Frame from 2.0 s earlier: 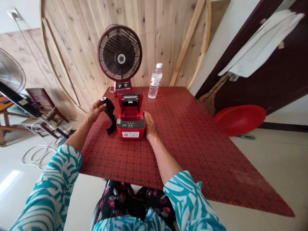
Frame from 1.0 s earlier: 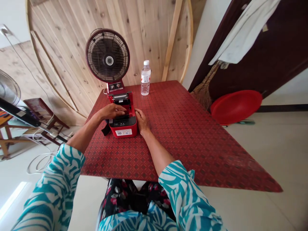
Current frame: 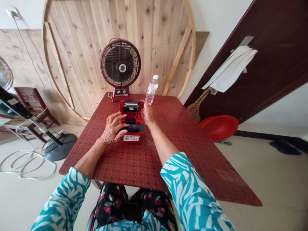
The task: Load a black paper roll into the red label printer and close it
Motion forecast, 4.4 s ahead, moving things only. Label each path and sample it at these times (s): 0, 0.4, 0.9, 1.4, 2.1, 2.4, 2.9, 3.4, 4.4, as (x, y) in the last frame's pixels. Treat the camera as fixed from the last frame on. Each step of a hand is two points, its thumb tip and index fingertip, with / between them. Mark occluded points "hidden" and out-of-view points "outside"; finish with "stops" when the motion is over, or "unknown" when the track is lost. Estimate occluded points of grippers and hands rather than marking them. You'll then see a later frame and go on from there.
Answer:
left hand: (127, 131)/(128, 127) (121, 124)/(124, 120) (121, 126)/(123, 118) (124, 136)/(122, 119) (120, 124)/(120, 119) (122, 121)/(118, 117) (124, 124)/(121, 120) (124, 126)/(122, 121) (133, 119)/(136, 117)

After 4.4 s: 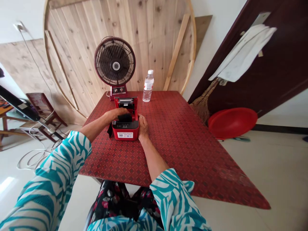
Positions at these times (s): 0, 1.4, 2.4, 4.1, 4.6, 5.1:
black paper roll with white core: (125, 117) (108, 112) hidden (105, 112) stops
black paper roll with white core: (110, 128) (110, 128) hidden (119, 118) stops
left hand: (127, 117)/(129, 115) (110, 114)/(106, 112) unknown
right hand: (141, 116)/(136, 114) (140, 117)/(137, 116) (140, 117)/(137, 115) (141, 97)/(134, 99) (142, 111)/(133, 115) (143, 112)/(134, 115)

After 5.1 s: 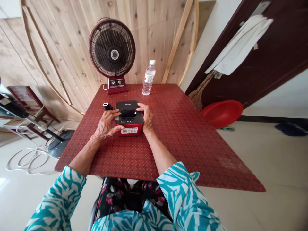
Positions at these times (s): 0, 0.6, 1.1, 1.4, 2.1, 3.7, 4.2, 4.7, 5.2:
black paper roll with white core: (129, 114) (129, 114) (129, 114) (129, 114) (129, 114) (129, 114) (129, 114) (127, 112) (128, 107)
left hand: (124, 129)/(121, 115) (123, 127)/(121, 113) (111, 115)/(113, 111) (116, 115)/(117, 110) (117, 117)/(119, 108) (118, 118)/(117, 111) (128, 111)/(129, 109) (127, 113)/(130, 111) (125, 108)/(127, 101)
right hand: (147, 107)/(136, 110) (144, 110)/(138, 108) (143, 110)/(139, 109) (142, 110)/(139, 108) stops

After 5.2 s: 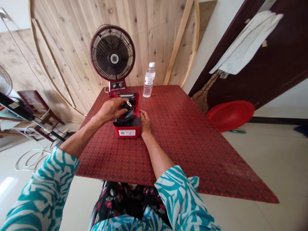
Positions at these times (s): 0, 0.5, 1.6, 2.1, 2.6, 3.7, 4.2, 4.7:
black paper roll with white core: (106, 110) (106, 110) (99, 105) (127, 113) hidden (127, 117) stops
black paper roll with white core: (126, 109) (103, 118) stops
left hand: (123, 111)/(126, 103) (107, 119)/(103, 115) (102, 107)/(101, 105) (125, 115)/(127, 110) unknown

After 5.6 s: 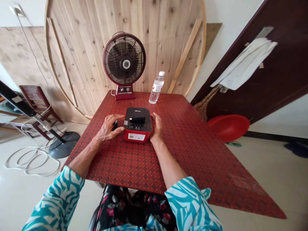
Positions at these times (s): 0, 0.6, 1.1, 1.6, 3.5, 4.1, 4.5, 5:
black paper roll with white core: (137, 121) (137, 121) (137, 121) (137, 121) (130, 100) (114, 110) stops
black paper roll with white core: (115, 124) (115, 124) (115, 124) (115, 124) (115, 124) (115, 124) (115, 124) (111, 118)
left hand: (124, 128)/(124, 118) (126, 131)/(125, 124) (126, 131)/(126, 125) (122, 125)/(125, 122) (127, 105)/(128, 93) (116, 114)/(112, 110) (108, 114)/(105, 110) (112, 118)/(108, 115)
right hand: (156, 116)/(152, 114) (153, 117)/(151, 114) (153, 118)/(150, 116) (152, 117)/(148, 115) stops

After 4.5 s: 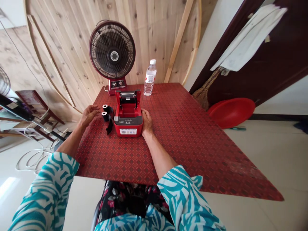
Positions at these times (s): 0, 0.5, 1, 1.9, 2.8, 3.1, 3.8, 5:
black paper roll with white core: (105, 117) (100, 115) (126, 110) (128, 110) hidden hidden hidden hidden
left hand: (100, 112)/(98, 108) (103, 115)/(100, 113) (126, 112)/(130, 108) (116, 94)/(115, 88) (115, 117)/(120, 117) (116, 117)/(120, 117) (114, 116)/(120, 117) (116, 118)/(111, 121)
right hand: (142, 111)/(140, 109) (142, 111)/(139, 109) (141, 111)/(139, 109) (142, 112)/(139, 109) (141, 111)/(139, 110) (142, 112)/(139, 111) (137, 107)/(138, 105) (142, 111)/(140, 110)

